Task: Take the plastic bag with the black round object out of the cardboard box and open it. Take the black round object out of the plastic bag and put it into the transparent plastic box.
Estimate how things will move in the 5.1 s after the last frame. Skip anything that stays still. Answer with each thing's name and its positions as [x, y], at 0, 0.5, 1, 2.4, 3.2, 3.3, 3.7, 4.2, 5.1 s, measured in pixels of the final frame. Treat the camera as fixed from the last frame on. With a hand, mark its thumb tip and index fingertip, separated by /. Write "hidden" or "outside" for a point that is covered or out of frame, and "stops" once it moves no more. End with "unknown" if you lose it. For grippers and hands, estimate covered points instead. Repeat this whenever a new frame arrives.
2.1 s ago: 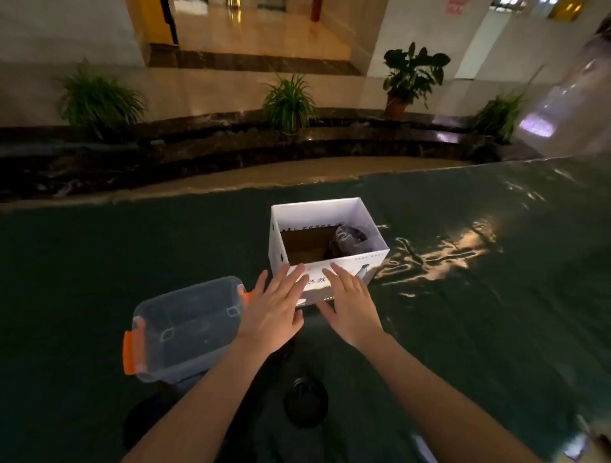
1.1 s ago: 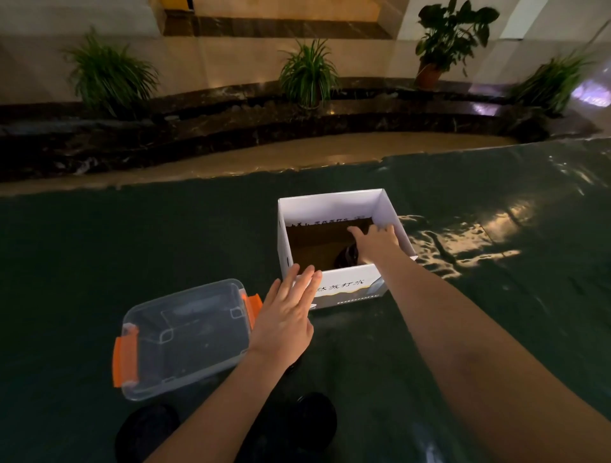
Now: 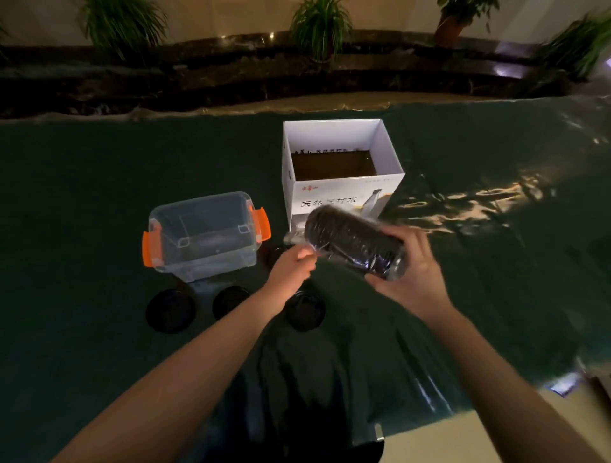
clear plastic bag: [349, 242] [281, 345] [250, 371] [240, 418] [239, 401] [246, 398] [257, 401] [249, 401] [250, 400]
left hand: [312, 260]/[318, 256] [249, 336]/[260, 339] [257, 351]/[230, 360] [234, 398]/[195, 391] [174, 398]/[175, 378] [183, 393]/[183, 370] [233, 394]/[222, 350] [211, 422]/[202, 370] [208, 416]/[177, 364]
right hand: [366, 287]/[380, 238] [306, 382]/[307, 340] [283, 421]/[282, 389] [299, 385]/[289, 352] [329, 391]/[319, 348] [331, 392]/[323, 350] [319, 399]/[326, 353] [316, 397]/[327, 355] [305, 365]/[289, 357]

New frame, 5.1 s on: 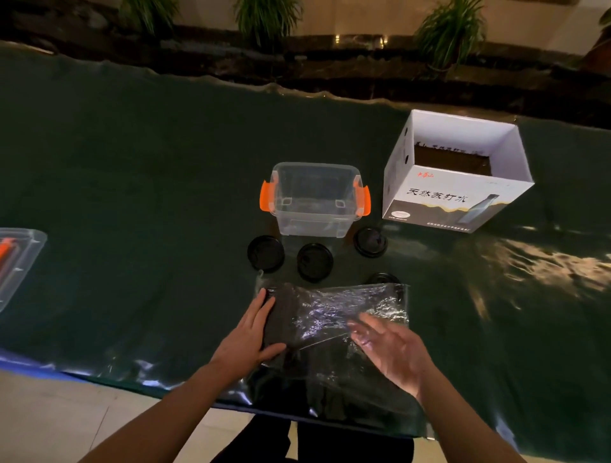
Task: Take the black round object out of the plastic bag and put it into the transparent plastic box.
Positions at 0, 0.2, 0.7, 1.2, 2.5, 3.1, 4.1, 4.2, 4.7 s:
stack of black cup lids: hidden hidden hidden [297, 310] [308, 308] [308, 312] [319, 323] [334, 324] [370, 332]
left hand: [287, 343]/[270, 293] [290, 333]/[265, 290] [291, 338]/[261, 292] [291, 341]/[259, 297] [291, 343]/[275, 301] [291, 343]/[277, 306] [291, 344]/[292, 311] stops
right hand: [376, 337]/[361, 325] [332, 328]/[322, 316] [303, 310]/[301, 298] [287, 315]/[298, 294] [297, 317]/[310, 293] [295, 331]/[306, 295] [317, 333]/[327, 299] [344, 332]/[338, 300] [359, 345]/[374, 311]

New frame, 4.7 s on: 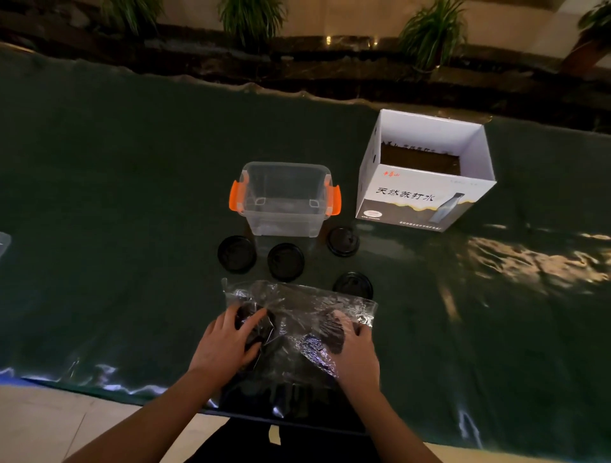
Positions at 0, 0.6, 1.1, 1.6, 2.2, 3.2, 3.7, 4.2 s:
stack of black cup lids: [334, 331] [370, 248] [277, 194] [268, 211] [268, 211] [268, 201] stops
left hand: [254, 355]/[258, 314] [257, 268]/[256, 247] [241, 219]/[251, 191] [257, 220]/[260, 183] [261, 215]/[273, 200] [257, 327]/[235, 304] [235, 330]/[230, 314] [238, 331]/[233, 318]
right hand: [324, 345]/[341, 311] [351, 250]/[372, 216] [259, 200]/[270, 172] [270, 200]/[274, 201] [288, 203]/[284, 193] [379, 336]/[372, 329] [282, 337]/[282, 311] [255, 331]/[262, 304]

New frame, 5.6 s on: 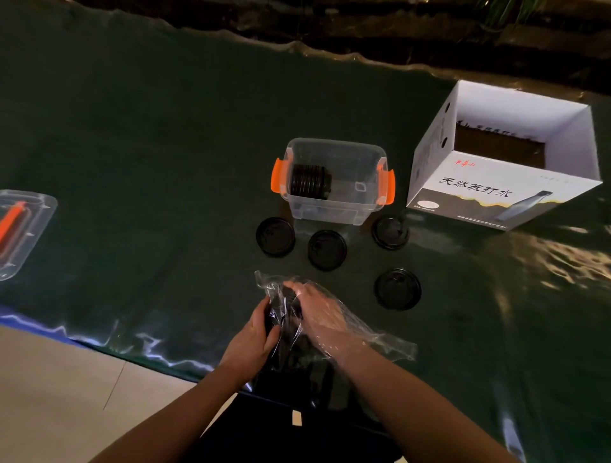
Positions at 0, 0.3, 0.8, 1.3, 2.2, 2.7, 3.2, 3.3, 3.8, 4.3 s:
stack of black cup lids: [291, 303] [307, 303] [361, 328] [463, 308] [350, 173] [330, 185] [332, 180] [334, 181] [347, 189] [347, 189]
left hand: [278, 324]/[268, 295] [280, 323]/[270, 296] [277, 321]/[269, 297] [292, 249]/[281, 236] [323, 187]/[330, 176] [318, 185]/[321, 177] [330, 186]/[334, 171] [335, 187]/[340, 175] [317, 203]/[322, 188] [286, 296]/[283, 273]
right hand: [293, 308]/[285, 279] [309, 308]/[308, 280] [365, 343]/[366, 312] [463, 316]/[481, 282] [350, 170]/[361, 152] [330, 173]/[344, 174] [340, 180]/[336, 178] [341, 184]/[337, 180] [356, 192]/[346, 183] [434, 293]/[428, 284]

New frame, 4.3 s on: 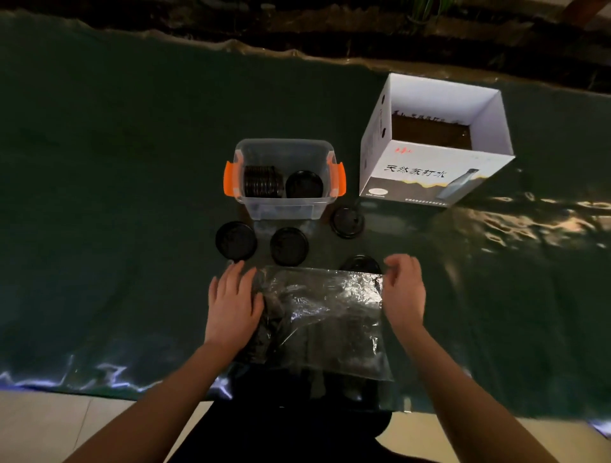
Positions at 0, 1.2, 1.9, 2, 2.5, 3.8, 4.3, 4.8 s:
stack of black cup lids: [262, 329] [262, 332] [260, 324] [260, 323] [296, 318] [304, 194] [313, 148] [326, 145]
left hand: [254, 298]/[248, 276] [239, 311]/[245, 309] [250, 324]/[247, 307] [251, 325]/[249, 310] [242, 322]/[242, 324] [321, 189]/[310, 179] [328, 129]/[313, 125] [299, 160]/[301, 158]
right hand: [391, 272]/[385, 266] [263, 366]/[258, 306] [254, 340]/[254, 305] [254, 340]/[251, 302] [294, 323]/[287, 299] [306, 211]/[318, 171] [298, 158]/[310, 115] [316, 146]/[331, 117]

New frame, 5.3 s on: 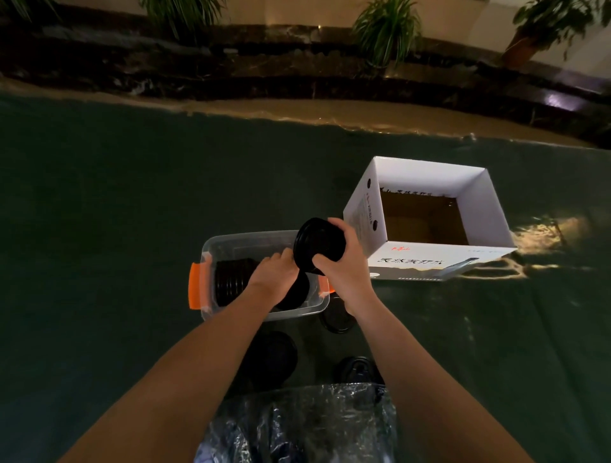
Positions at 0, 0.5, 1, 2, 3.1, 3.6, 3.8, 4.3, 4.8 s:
stack of black cup lids: [234, 282] [234, 282] [234, 282] [231, 300] [231, 316] [236, 300] stops
stack of black cup lids: [291, 291] [282, 292] [274, 283] [256, 293] [257, 307] [262, 296] [263, 294] stops
stack of black cup lids: [319, 245] [323, 246] [315, 249] [273, 274] [280, 298] [284, 289] [285, 288] [290, 289] [295, 291]
transparent plastic box with orange latches: [263, 276] [263, 276] [263, 276] [263, 276] [259, 288] [266, 275] [268, 274] [267, 278] [267, 284]
left hand: [281, 275]/[296, 254] [278, 288]/[293, 268] [267, 271]/[289, 262] [256, 270]/[266, 272] [265, 281]/[257, 263] [273, 280]/[267, 267] [275, 278]/[266, 268] [278, 281]/[281, 263] [194, 370]/[177, 363]
right hand: [314, 259]/[327, 221] [317, 259]/[332, 221] [303, 269]/[315, 226] [272, 291]/[279, 255] [275, 271]/[278, 276] [289, 269]/[291, 270] [296, 270]/[297, 266] [296, 277]/[287, 271] [314, 308]/[293, 295]

